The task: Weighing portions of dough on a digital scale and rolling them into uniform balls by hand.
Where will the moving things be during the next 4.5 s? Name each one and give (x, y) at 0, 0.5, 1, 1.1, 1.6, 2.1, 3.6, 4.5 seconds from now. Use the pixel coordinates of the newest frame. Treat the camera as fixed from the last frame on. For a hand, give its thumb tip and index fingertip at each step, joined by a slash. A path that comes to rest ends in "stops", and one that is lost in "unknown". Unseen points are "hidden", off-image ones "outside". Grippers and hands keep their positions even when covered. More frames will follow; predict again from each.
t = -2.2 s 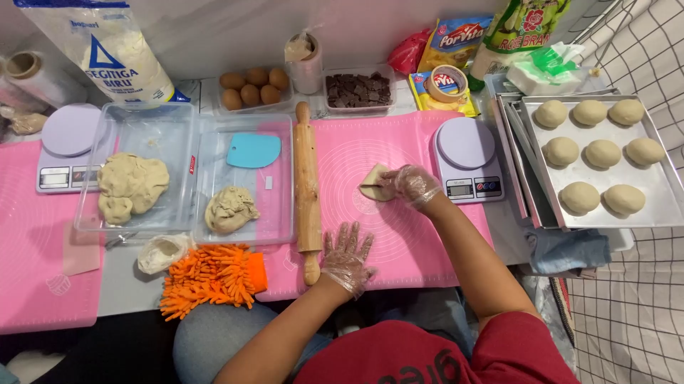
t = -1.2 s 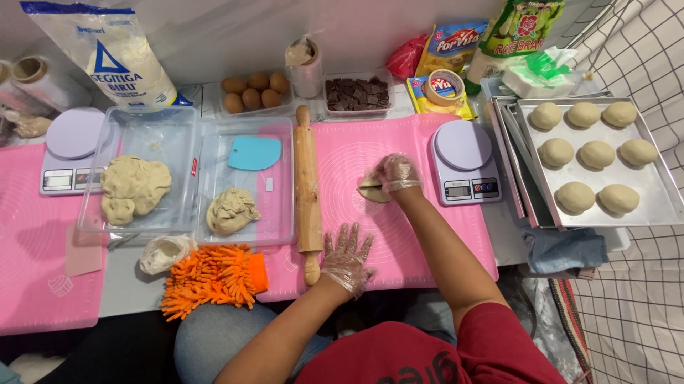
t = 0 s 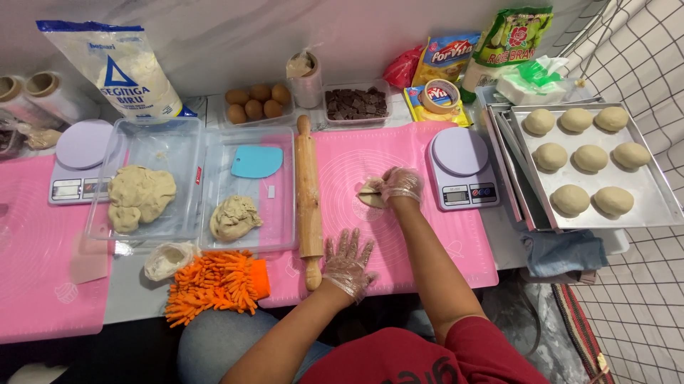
right hand: (378, 183)/(382, 184) (401, 183)/(404, 180) (386, 193)/(389, 188) (387, 189)/(388, 184) (382, 188)/(377, 185) (405, 182)/(396, 169) (376, 200)/(371, 199) (380, 194)/(386, 190)

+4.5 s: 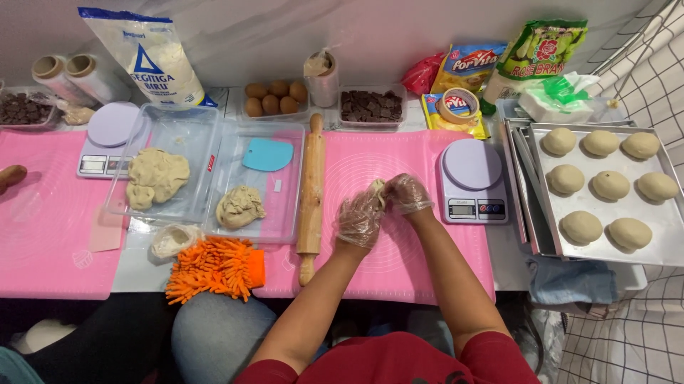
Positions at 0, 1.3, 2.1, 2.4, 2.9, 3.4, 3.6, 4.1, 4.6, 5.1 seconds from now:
left hand: (378, 217)/(376, 198) (375, 215)/(373, 196) (397, 240)/(383, 217) (393, 241)/(384, 234) (420, 287)/(415, 280) (414, 304)/(417, 300) (379, 287)/(379, 284) (361, 270)/(358, 266) (363, 273)/(362, 269) (366, 273)/(365, 267)
right hand: (381, 197)/(389, 193) (383, 199)/(384, 194) (412, 200)/(454, 184) (386, 216)/(454, 205) (427, 206)/(467, 196) (435, 204)/(467, 190) (385, 202)/(384, 197) (371, 210)/(375, 206) (380, 190)/(382, 185) (377, 192)/(376, 190)

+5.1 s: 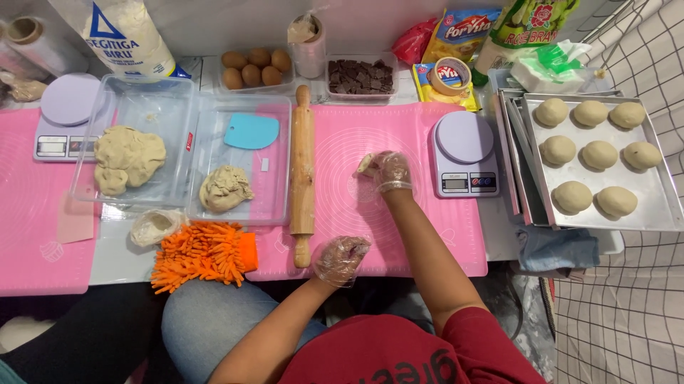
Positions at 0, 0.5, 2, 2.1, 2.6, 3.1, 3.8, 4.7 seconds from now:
small filled dough ball: (370, 165) (370, 164) (375, 168) (375, 168) (375, 168) (370, 165) (386, 159) (361, 231)
left hand: (363, 252)/(362, 245) (366, 250)/(366, 244) (385, 249)/(375, 232) (378, 244)/(373, 229) (387, 264)/(373, 240) (373, 250)/(367, 231) (366, 234)/(360, 220) (355, 209)/(357, 199)
right hand: (371, 169)/(369, 167) (359, 173)/(362, 170) (360, 214)/(427, 204) (363, 210)/(431, 205) (430, 204)/(435, 181) (355, 175)/(376, 145) (379, 163)/(390, 145) (366, 223)/(357, 205)

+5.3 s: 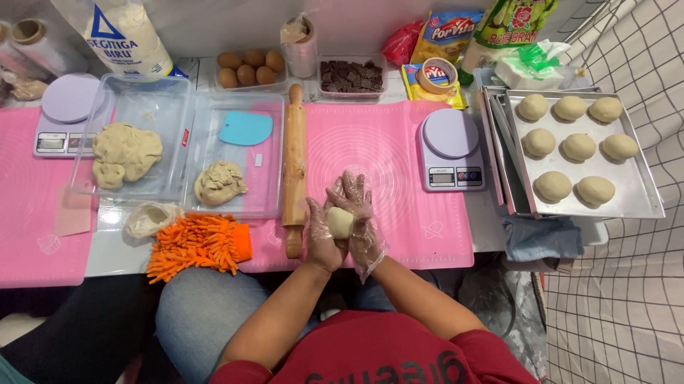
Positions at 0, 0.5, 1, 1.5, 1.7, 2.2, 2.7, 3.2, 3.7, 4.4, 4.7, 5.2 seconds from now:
small filled dough ball: (339, 222) (337, 221) (340, 218) (343, 215) hidden hidden hidden hidden hidden hidden (347, 210) (333, 207)
left hand: (312, 191)/(343, 183) (302, 189)/(335, 185) (297, 187)/(334, 178) (295, 192)/(333, 173) (298, 169)/(323, 166) (252, 209)/(280, 158) (264, 211)/(280, 160) (288, 180)/(317, 156) (331, 185)/(300, 156) (335, 189)/(312, 155) (304, 189)/(333, 166) (311, 188)/(334, 175)
right hand: (359, 215)/(348, 187) (372, 211)/(356, 175) (340, 224)/(325, 196) (337, 216)/(326, 194) (322, 218)/(313, 199) (350, 232)/(357, 210) (317, 253)/(313, 247) (303, 259)/(300, 248) (323, 268)/(322, 247) (313, 270)/(308, 269) (345, 199)/(338, 195) (388, 197)/(346, 166)

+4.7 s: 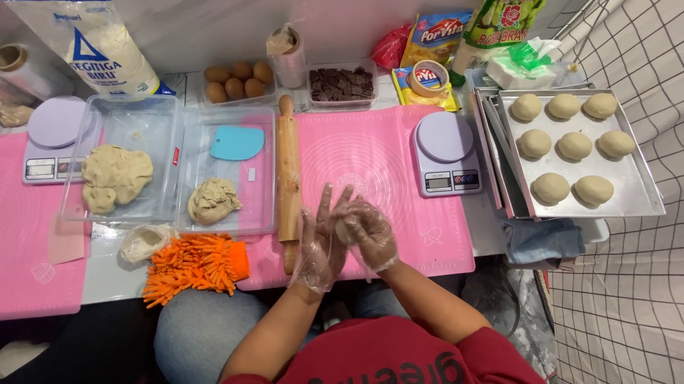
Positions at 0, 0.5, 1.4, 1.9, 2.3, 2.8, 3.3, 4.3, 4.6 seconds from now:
small filled dough ball: (345, 230) (331, 225) (343, 238) (356, 246) (333, 233) (348, 238) (333, 232) stops
left hand: (299, 211)/(329, 184) (308, 206)/(330, 191) (310, 206)/(344, 197) (277, 210)/(310, 177) (304, 203)/(331, 188) (278, 207)/(320, 178) (305, 196)/(326, 196) (309, 211)/(339, 197) (307, 231)/(307, 216)
right hand: (343, 217)/(335, 213) (386, 217)/(341, 184) (371, 230)/(341, 196) (326, 266)/(332, 234) (362, 200)/(361, 176) (343, 234)/(342, 219) (332, 207)/(320, 190) (340, 224)/(329, 193) (321, 228)/(307, 206)

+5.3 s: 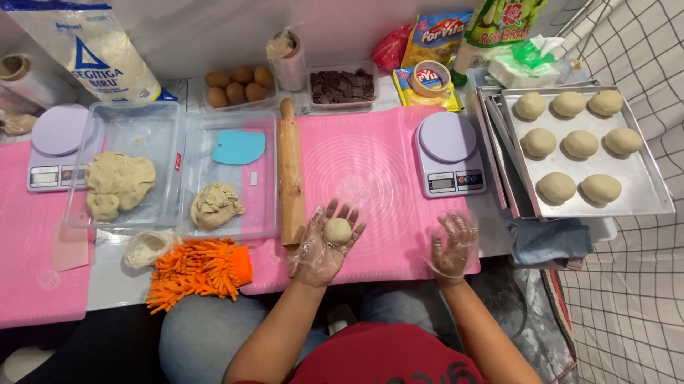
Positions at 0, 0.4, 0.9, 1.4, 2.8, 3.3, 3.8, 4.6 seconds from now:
small filled dough ball: (338, 230) (350, 241) (363, 252) (364, 257) (337, 240) (340, 241) (344, 241) hidden
left hand: (319, 210)/(335, 202) (337, 219)/(351, 211) (354, 228)/(366, 221) (356, 233)/(368, 225) (328, 212)/(347, 203) (311, 219)/(339, 197) (335, 212)/(346, 213) (322, 222)/(350, 211)
right hand: (429, 232)/(437, 216) (439, 225)/(452, 204) (435, 221)/(447, 203) (434, 220)/(445, 203) (380, 217)/(377, 196) (356, 249)/(349, 221) (336, 235)/(332, 220) (330, 240)/(326, 228)

